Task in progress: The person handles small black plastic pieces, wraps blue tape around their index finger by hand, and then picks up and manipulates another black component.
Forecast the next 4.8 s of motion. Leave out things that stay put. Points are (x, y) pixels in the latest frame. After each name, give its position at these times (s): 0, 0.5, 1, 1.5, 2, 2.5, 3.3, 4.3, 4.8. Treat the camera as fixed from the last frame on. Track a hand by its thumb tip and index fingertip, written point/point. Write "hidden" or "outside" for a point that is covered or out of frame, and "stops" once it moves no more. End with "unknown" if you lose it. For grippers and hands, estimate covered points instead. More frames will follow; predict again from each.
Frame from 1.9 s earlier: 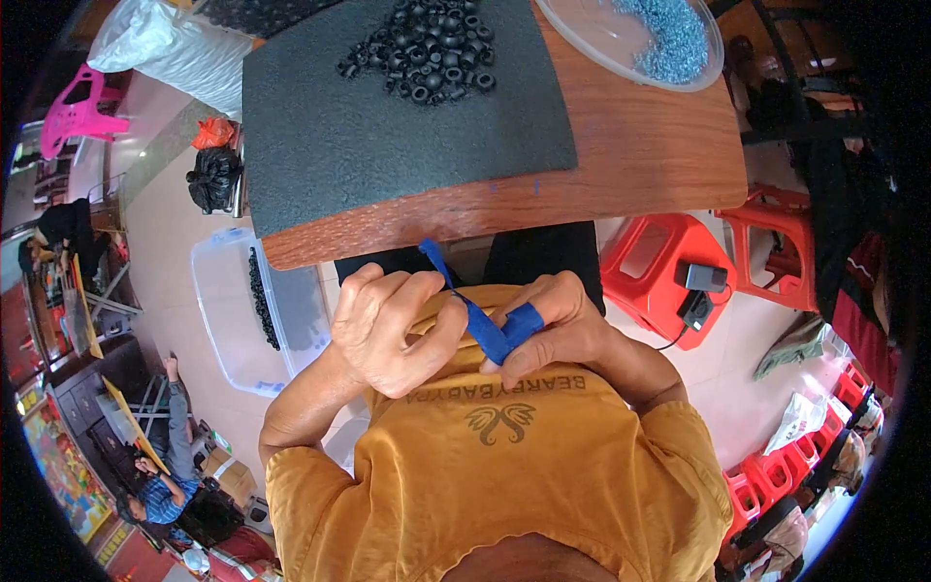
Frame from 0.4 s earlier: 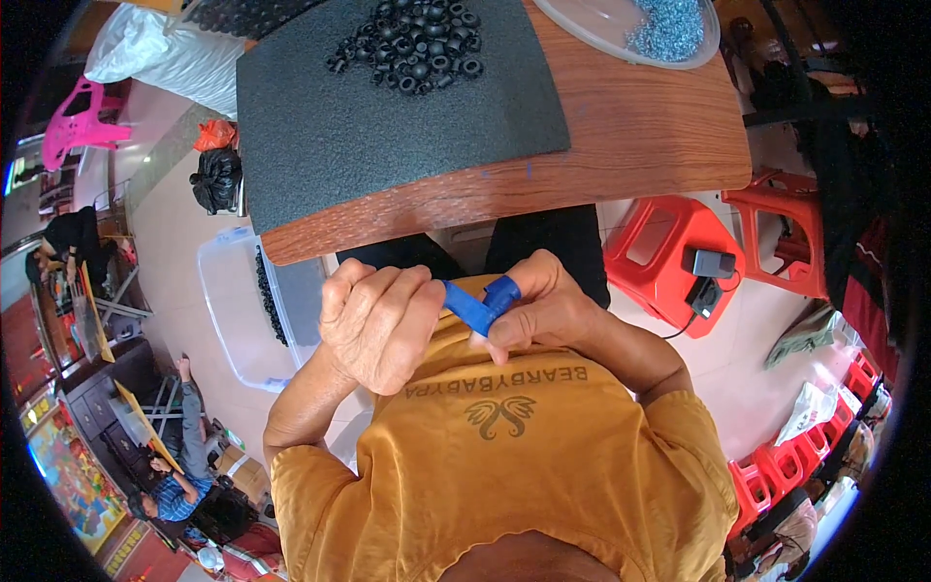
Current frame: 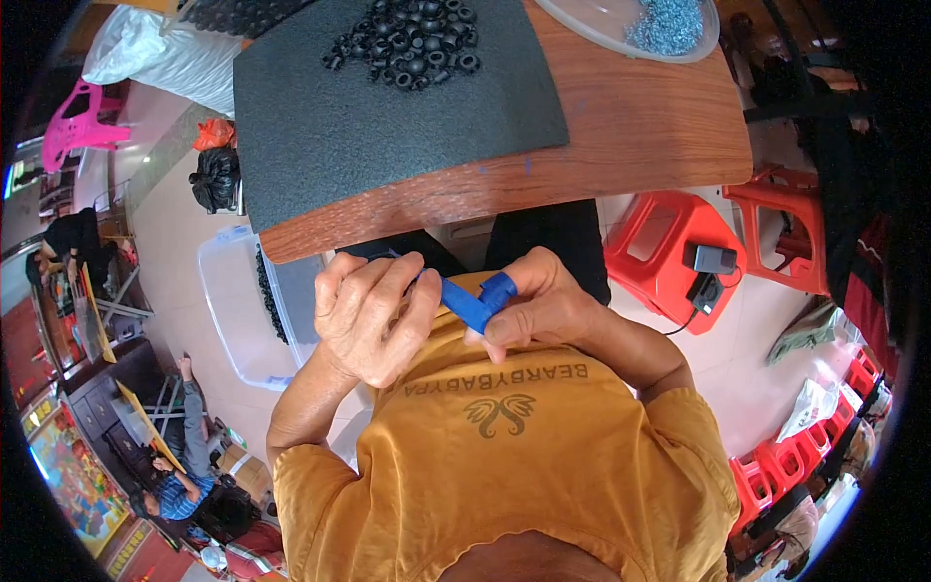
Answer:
blue tape strip: (465, 304) (453, 291) (453, 305) (443, 280) (430, 292) (442, 272) (436, 269) (403, 295) (427, 278)
left hand: (425, 305)/(430, 273) (414, 295)/(415, 263) (422, 354)/(434, 348) (437, 341)/(412, 306) (424, 311)/(390, 286) (430, 293)/(410, 262) (425, 292)/(420, 276) (380, 290)/(372, 286) (420, 303)/(419, 299)
right hand: (488, 332)/(472, 330) (490, 350)/(453, 317) (477, 330)/(446, 268) (484, 324)/(434, 250) (492, 322)/(429, 263) (486, 324)/(413, 277) (486, 300)/(416, 270) (476, 312)/(447, 250) (445, 314)/(420, 249)

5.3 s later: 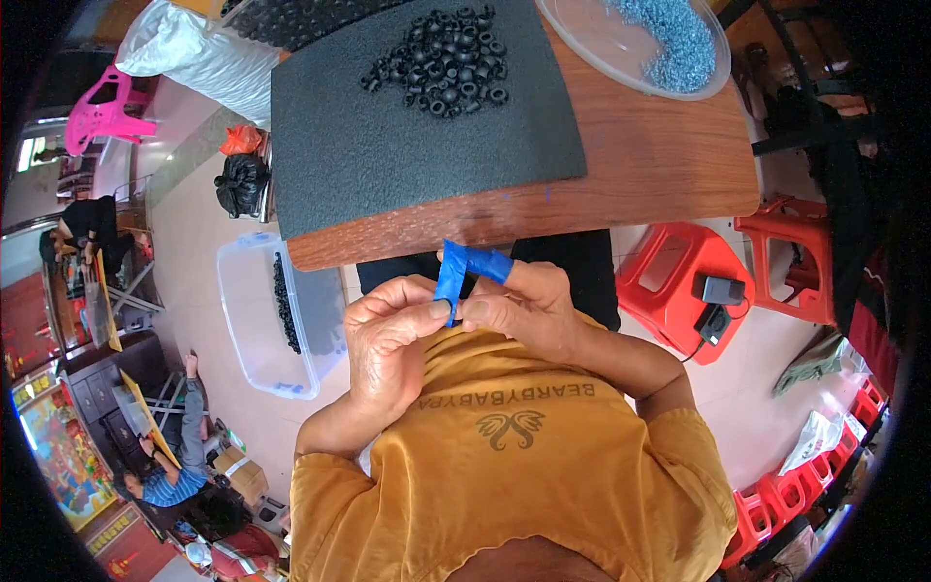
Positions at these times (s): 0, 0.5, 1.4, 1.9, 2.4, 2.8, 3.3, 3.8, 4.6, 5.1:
blue tape strip: (451, 278) (460, 269) (469, 266) (477, 265) (472, 291) (463, 319) (438, 292) (438, 286) (453, 301) (455, 300)
left hand: (442, 310)/(437, 305) (450, 309)/(447, 305) (461, 307)/(457, 308) (470, 307)/(468, 304) (466, 292)/(457, 273) (457, 315)/(451, 289) (403, 291)/(401, 260) (421, 282)/(429, 270) (444, 319)/(440, 297) (456, 343)/(453, 330)
right hand: (468, 311)/(453, 271) (468, 305)/(450, 260) (472, 283)/(454, 253) (481, 268)/(457, 255) (479, 305)/(469, 325) (472, 337)/(445, 346) (459, 343)/(453, 356) (455, 335)/(456, 352) (466, 328)/(439, 304) (474, 325)/(437, 276)

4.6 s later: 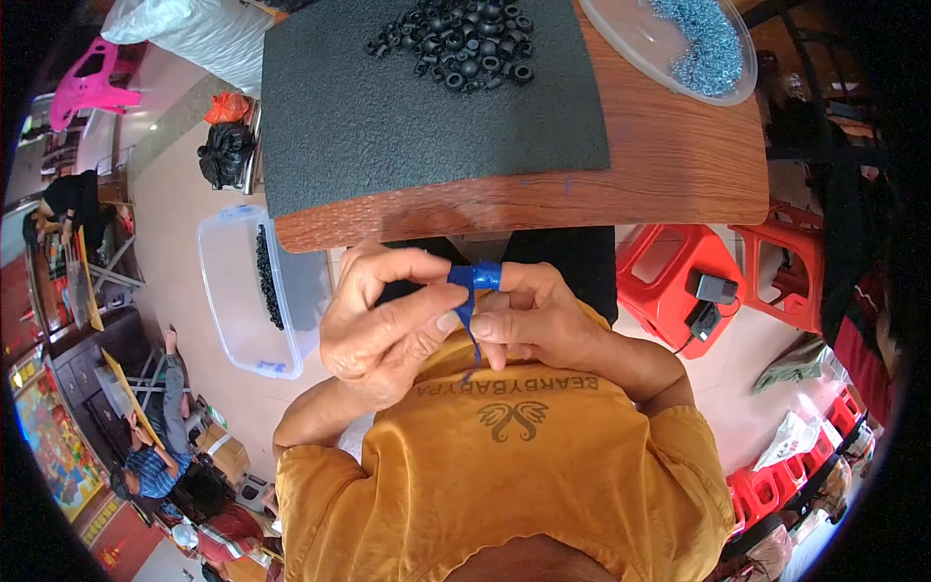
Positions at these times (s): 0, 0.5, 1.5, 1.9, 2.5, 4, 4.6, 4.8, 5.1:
blue tape strip: (464, 294) (465, 292) (475, 243) (468, 249) (474, 245) (470, 250) stops
left hand: (455, 315)/(453, 292) (463, 338)/(462, 326) (426, 299)/(416, 263) (468, 289)/(454, 274) (461, 310)/(448, 283) (458, 296)/(445, 272) (437, 284)/(435, 277) (434, 271)/(438, 258) (438, 283)/(442, 270)
right hand: (475, 323)/(445, 295) (485, 321)/(444, 264) (481, 295)/(448, 233) (478, 300)/(451, 241) (474, 281)/(461, 220) (468, 283)/(459, 227) (466, 281)/(458, 226) (464, 278)/(455, 231) (465, 275)/(460, 235)

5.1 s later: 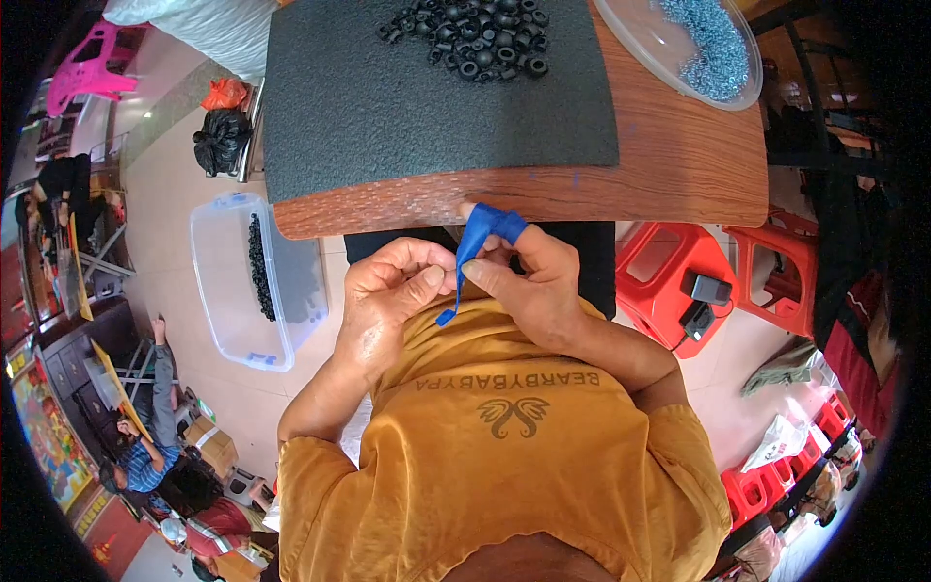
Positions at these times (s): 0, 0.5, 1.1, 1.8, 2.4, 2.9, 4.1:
blue tape strip: (473, 240) (472, 237) (468, 241) (479, 236) (462, 252) (446, 279) (439, 299)
left hand: (445, 272)/(449, 260) (460, 274)/(447, 260) (453, 276)/(443, 270) (438, 272)/(444, 252) (446, 279)/(438, 267) (435, 277)/(421, 270) (421, 298)/(426, 280)
right hand: (472, 265)/(468, 225) (469, 266)/(465, 215) (467, 267)/(465, 238) (472, 273)/(459, 210) (463, 290)/(443, 254) (461, 331)/(420, 296) (451, 349)/(454, 335)

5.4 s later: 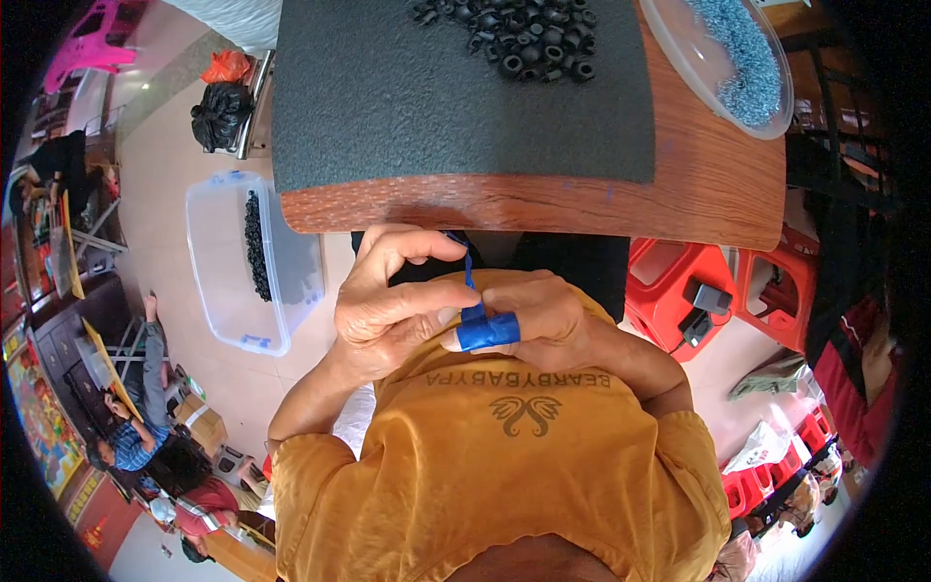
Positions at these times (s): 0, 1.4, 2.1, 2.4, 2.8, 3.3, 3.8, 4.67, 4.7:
blue tape strip: (477, 323) (480, 279) (476, 267) (471, 269) (471, 261) (468, 256) (467, 258) stops
left hand: (460, 313)/(470, 290) (462, 301)/(464, 293) (459, 301)/(464, 288) (460, 307)/(452, 287) (456, 297)/(445, 282) (448, 279)/(439, 267) (448, 285)/(440, 276) (457, 306)/(453, 274) (455, 309)/(452, 279)
right hand: (472, 355)/(456, 343) (479, 302)/(465, 273) (475, 297)/(459, 258) (468, 298)/(450, 265) (464, 288)/(452, 244) (469, 283)/(458, 228) (468, 292)/(459, 231) (468, 295)/(457, 243) (467, 297)/(455, 246)

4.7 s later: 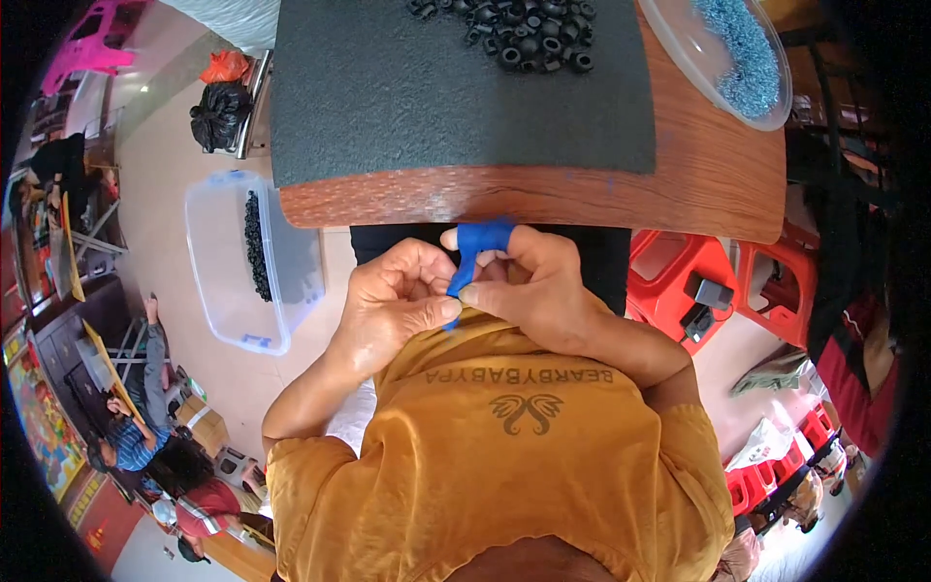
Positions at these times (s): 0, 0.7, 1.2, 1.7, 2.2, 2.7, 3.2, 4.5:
blue tape strip: (468, 258) (460, 251) (464, 258) (450, 288) (461, 299) (451, 268) (456, 262) (471, 245)
left hand: (454, 303)/(451, 272) (450, 291)/(449, 278) (441, 277)/(436, 272) (428, 261)/(420, 252) (443, 288)/(403, 250) (445, 287)/(429, 254) (444, 269)/(430, 250) (455, 286)/(442, 266)
right hand: (466, 291)/(454, 240) (472, 282)/(447, 219) (488, 311)/(452, 286) (488, 339)/(431, 317) (472, 329)/(438, 310) (466, 314)/(458, 308) (467, 314)/(444, 294) (476, 264)/(452, 242)

